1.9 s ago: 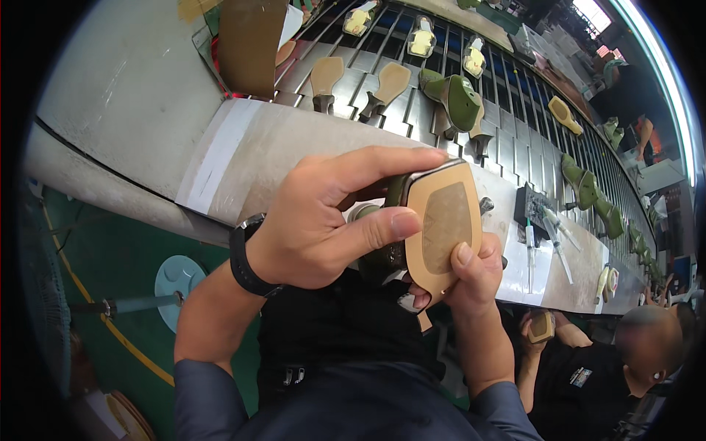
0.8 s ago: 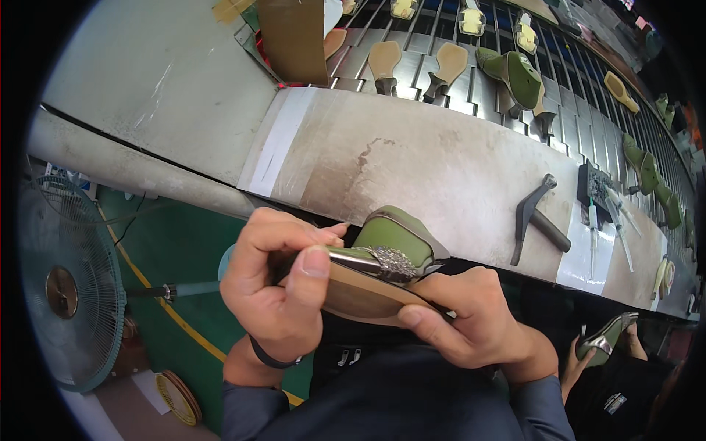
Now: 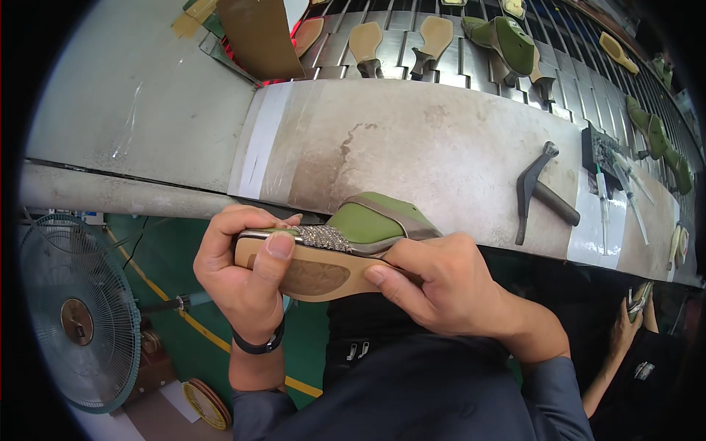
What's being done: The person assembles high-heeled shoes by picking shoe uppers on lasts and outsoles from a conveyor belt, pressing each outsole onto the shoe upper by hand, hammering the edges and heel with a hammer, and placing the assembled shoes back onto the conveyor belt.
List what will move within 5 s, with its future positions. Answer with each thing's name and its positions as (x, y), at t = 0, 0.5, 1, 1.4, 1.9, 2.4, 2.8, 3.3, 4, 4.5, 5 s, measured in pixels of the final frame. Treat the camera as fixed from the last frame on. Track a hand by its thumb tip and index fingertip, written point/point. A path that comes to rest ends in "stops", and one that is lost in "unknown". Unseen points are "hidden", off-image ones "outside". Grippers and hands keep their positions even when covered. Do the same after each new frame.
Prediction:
green lasted shoe upper with silver trim: (353, 229) (449, 184) (379, 209) (369, 187) (360, 182) (369, 173) (386, 178) (383, 174) (396, 170) (399, 175) (389, 163)
tan outsole with silver heel: (325, 276) (493, 199) (402, 218) (393, 214) (380, 207) (395, 179) (412, 181) (407, 174) (423, 173) (422, 174) (406, 194)
left hand: (284, 232)/(269, 218) (290, 109)/(368, 104) (345, 102)/(402, 131) (307, 111)/(400, 133) (299, 125)/(399, 133) (379, 69)/(402, 85) (383, 63)/(408, 88) (358, 51)/(405, 82) (341, 49)/(407, 77) (368, 48)/(408, 82) (386, 218)/(364, 167)
right hand: (374, 275)/(398, 274) (536, 149)/(519, 124) (453, 235)/(466, 181) (417, 211)/(390, 170) (403, 187)/(381, 151) (395, 115)/(385, 93) (393, 145)/(423, 158) (389, 142)/(428, 156) (395, 115)/(420, 126) (384, 132)/(399, 119) (422, 200)/(418, 124)

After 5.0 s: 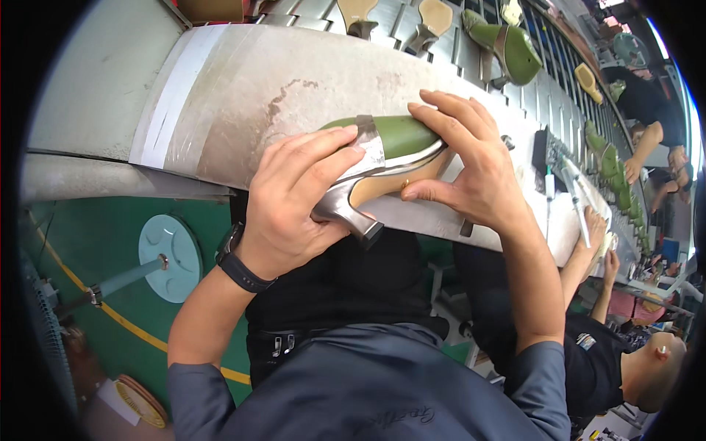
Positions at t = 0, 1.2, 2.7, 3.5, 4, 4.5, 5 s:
green lasted shoe upper with silver trim: (381, 143) (374, 148) (405, 142) (423, 139) (431, 136) (433, 136) (426, 138)
tan outsole with silver heel: (397, 183) (381, 185) (428, 158) (441, 148) (444, 145) (453, 122) (442, 141)
cobbler's hammer: (470, 220) (470, 220) (494, 181) (516, 167) (542, 116) (528, 159) (466, 228)
left hand: (366, 208)/(356, 145) (370, 209)/(366, 164) (404, 171)/(404, 98) (422, 172)/(461, 88) (422, 170)/(456, 80) (427, 166)/(450, 80) (418, 165)/(443, 78)
right hand: (407, 189)/(420, 105) (384, 191)/(404, 119) (490, 189)/(512, 155) (494, 140)/(482, 125) (497, 97)/(488, 91) (480, 148)/(483, 129) (436, 192)/(448, 166)

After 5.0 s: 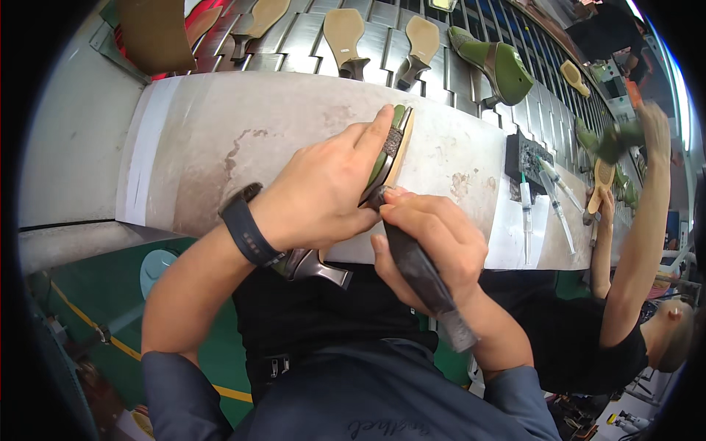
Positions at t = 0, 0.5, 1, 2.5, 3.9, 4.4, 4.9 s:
green lasted shoe upper with silver trim: (377, 171) (351, 181) (352, 181) (292, 298) (274, 196) (274, 196) (285, 202)
tan outsole with silver heel: (395, 171) (372, 201) (371, 200) (349, 270) (317, 210) (318, 207) (324, 207)
cobbler's hammer: (417, 265) (392, 277) (383, 278) outside (396, 319) (398, 350) (393, 186)
left hand: (374, 199)/(388, 103) (364, 175)/(365, 136) (359, 174)/(354, 135) (377, 351)/(387, 325) (312, 262)/(300, 243) (332, 270)/(298, 238) (319, 276)/(310, 261)
right hand: (387, 229)/(392, 203) (355, 250)/(362, 226) (339, 260)/(342, 236) outside/(423, 421) (349, 313)/(338, 283) (360, 354)/(355, 317) (366, 212)/(352, 194)

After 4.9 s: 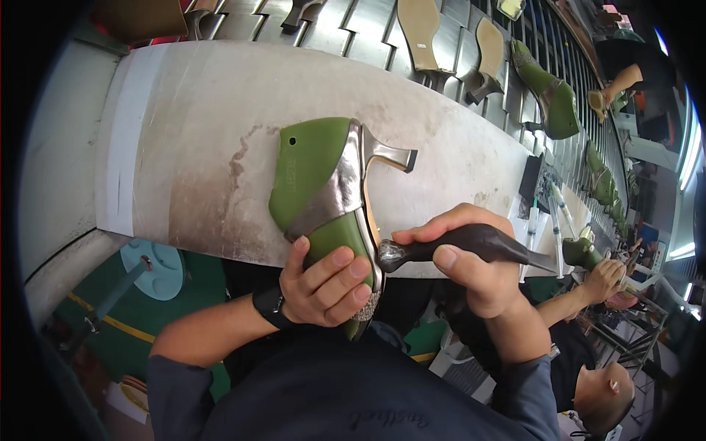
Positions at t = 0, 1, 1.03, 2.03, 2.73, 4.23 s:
green lasted shoe upper with silver trim: (329, 209) (326, 202) (325, 203) (303, 192) (305, 189) (563, 114)
tan outsole with silver heel: (372, 220) (376, 218) (376, 218) (349, 213) (354, 217) hidden
cobbler's hammer: (469, 243) (531, 199) (543, 200) (475, 281) (443, 327) (441, 204)
left hand: (360, 285)/(365, 281) (361, 276)/(364, 271) (362, 275)/(366, 271) (359, 263)/(339, 244) (364, 266)/(338, 243) (260, 202)/(258, 192)
right hand: (435, 254)/(422, 231) (461, 191)/(444, 161) (474, 184)/(457, 158) (439, 281)/(446, 242) (426, 328)/(432, 295) (581, 123)/(578, 128)

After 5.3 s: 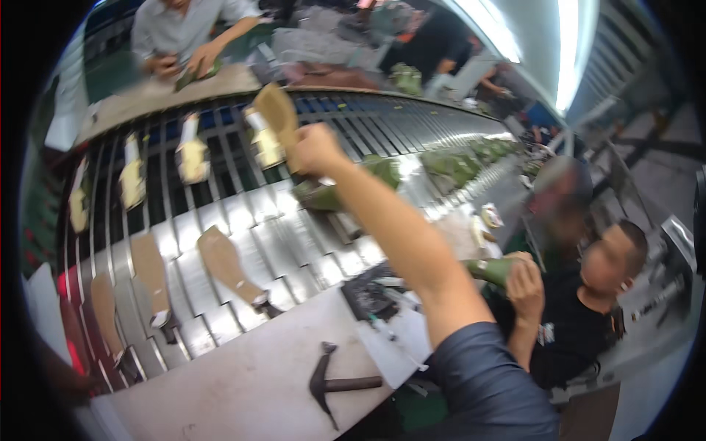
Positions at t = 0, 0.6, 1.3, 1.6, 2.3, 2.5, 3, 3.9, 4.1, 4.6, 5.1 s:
green lasted shoe upper with silver trim: (264, 141) (267, 125) outside (172, 422) (168, 427) (180, 439) outside (171, 431) (171, 428) outside outside
tan outsole with silver heel: (282, 123) (259, 129) (243, 434) (257, 385) (220, 391) (240, 364) (252, 406) (245, 370) (244, 364) (258, 378) (301, 415)
left hand: outside outside outside outside/(149, 420) (144, 436)/(149, 407) outside/(150, 424) outside/(165, 439) outside/(150, 415) outside/(145, 413) outside/(164, 431) outside
right hand: (293, 145)/(297, 143) (261, 146)/(282, 119) outside/(250, 437) (232, 387)/(228, 394) (228, 405)/(229, 388) (261, 400)/(263, 389) (259, 396)/(255, 419) (229, 412)/(251, 414) (222, 401)/(244, 405) (261, 415)/(266, 405) outside/(345, 437)

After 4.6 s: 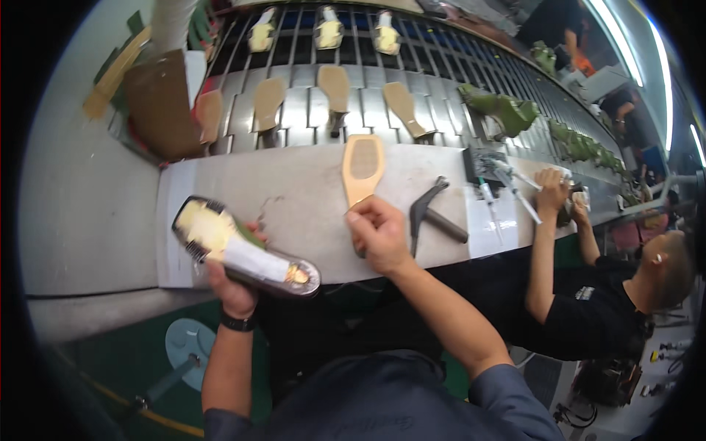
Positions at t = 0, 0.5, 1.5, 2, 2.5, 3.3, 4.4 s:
green lasted shoe upper with silver trim: (243, 251) (242, 254) (296, 206) (287, 222) (289, 217) (312, 217) (272, 225)
tan outsole with silver heel: (362, 182) (374, 243) (346, 261) (339, 261) (346, 246) (362, 204) (311, 233)
left hand: (203, 262)/(231, 217) (213, 250)/(231, 212) (267, 201)/(337, 152) (326, 276)/(343, 169) (329, 230)/(340, 147) (304, 135)/(345, 112) (267, 196)/(296, 147)
right hand: (346, 216)/(352, 216) (404, 292)/(401, 282) (347, 278)/(325, 289) (344, 285)/(324, 294) (356, 262)/(331, 275) (370, 195)/(342, 215) (340, 236)/(339, 253)

